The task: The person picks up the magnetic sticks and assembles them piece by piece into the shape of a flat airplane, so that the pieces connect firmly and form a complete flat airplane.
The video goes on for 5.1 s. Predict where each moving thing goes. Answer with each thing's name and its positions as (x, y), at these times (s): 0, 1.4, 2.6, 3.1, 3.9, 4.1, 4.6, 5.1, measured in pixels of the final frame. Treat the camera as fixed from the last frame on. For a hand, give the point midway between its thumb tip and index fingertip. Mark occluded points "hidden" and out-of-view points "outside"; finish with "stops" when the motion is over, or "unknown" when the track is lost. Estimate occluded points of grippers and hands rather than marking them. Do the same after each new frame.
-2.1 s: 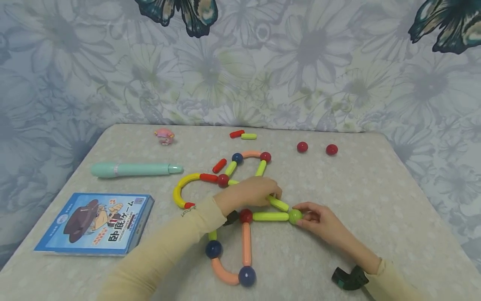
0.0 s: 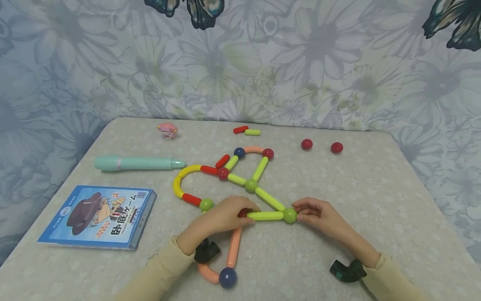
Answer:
short red magnetic stick: (222, 161) (222, 161) (263, 150) (306, 210) stops
red magnetic ball: (307, 144) (307, 144) (307, 144) (307, 144) (307, 144) (307, 144) (307, 144) (316, 168)
right hand: (289, 211) (224, 145) (263, 150) (304, 209) (302, 212) (303, 211) (306, 141) (308, 170)

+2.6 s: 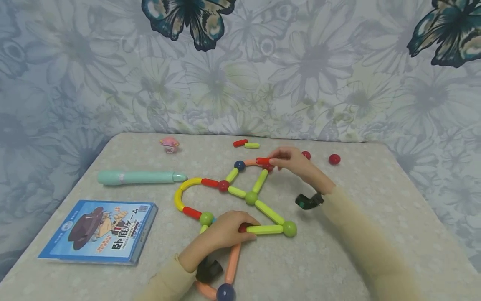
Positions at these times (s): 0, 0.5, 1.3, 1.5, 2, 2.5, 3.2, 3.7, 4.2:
short red magnetic stick: (264, 161) (307, 220) stops
red magnetic ball: (307, 156) (307, 156) (307, 156) (307, 156) (307, 156) (315, 178) (325, 222) stops
right hand: (263, 161) (305, 219) (303, 222) (304, 221) (304, 151) (307, 180) (318, 221) (320, 226) (321, 219)

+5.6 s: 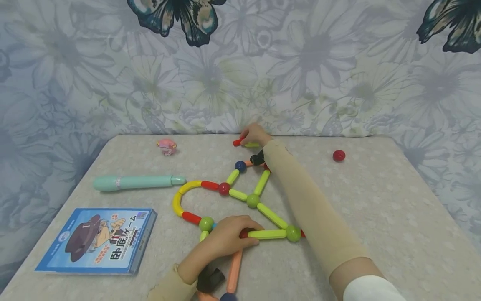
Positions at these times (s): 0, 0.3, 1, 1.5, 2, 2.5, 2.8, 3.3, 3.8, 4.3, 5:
short red magnetic stick: (240, 141) (241, 142) (241, 136) (320, 237) (312, 244) stops
red magnetic ball: (339, 156) (339, 156) (339, 156) (339, 156) (339, 156) (339, 156) (339, 156) (339, 156) (339, 156) (350, 165) (333, 261)
left hand: (255, 236) (256, 235) (257, 235) (257, 234) (256, 233) (256, 233) (257, 233) (259, 233) (265, 233) stops
right hand: (235, 141) (237, 137) (239, 141) (312, 236) (308, 247) (308, 248) (309, 250) (313, 255) unknown

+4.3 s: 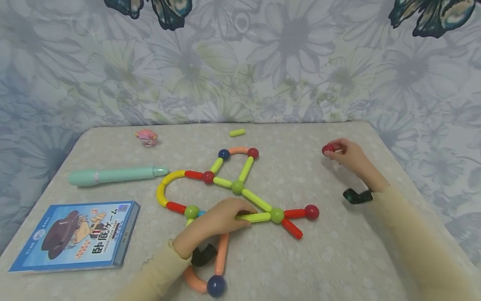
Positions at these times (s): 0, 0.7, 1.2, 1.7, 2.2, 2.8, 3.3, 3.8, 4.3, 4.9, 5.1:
red magnetic ball: (328, 150) (313, 242) (309, 240) stops
short lime-green magnetic stick: (238, 133) (238, 133) (238, 133) (238, 133) (238, 133) (235, 133) (251, 133) (323, 197) (320, 220) (314, 223) (312, 223)
right hand: (319, 152) (304, 242) (301, 240) (305, 236) (294, 151) (229, 135) (246, 136) (315, 192) (314, 216) (308, 220) (306, 221)

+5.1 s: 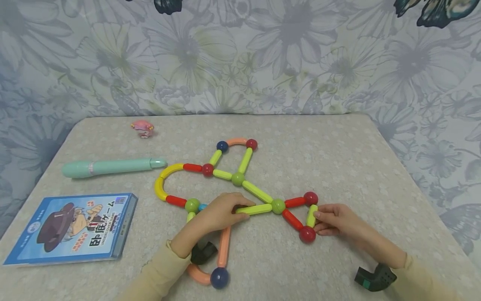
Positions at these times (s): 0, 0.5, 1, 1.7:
red magnetic ball: (307, 235) (307, 235) (310, 230) (313, 223)
short lime-green magnetic stick: (312, 216) (311, 211) (311, 212) (310, 203)
right hand: (306, 214) (308, 206) (302, 226) (302, 222)

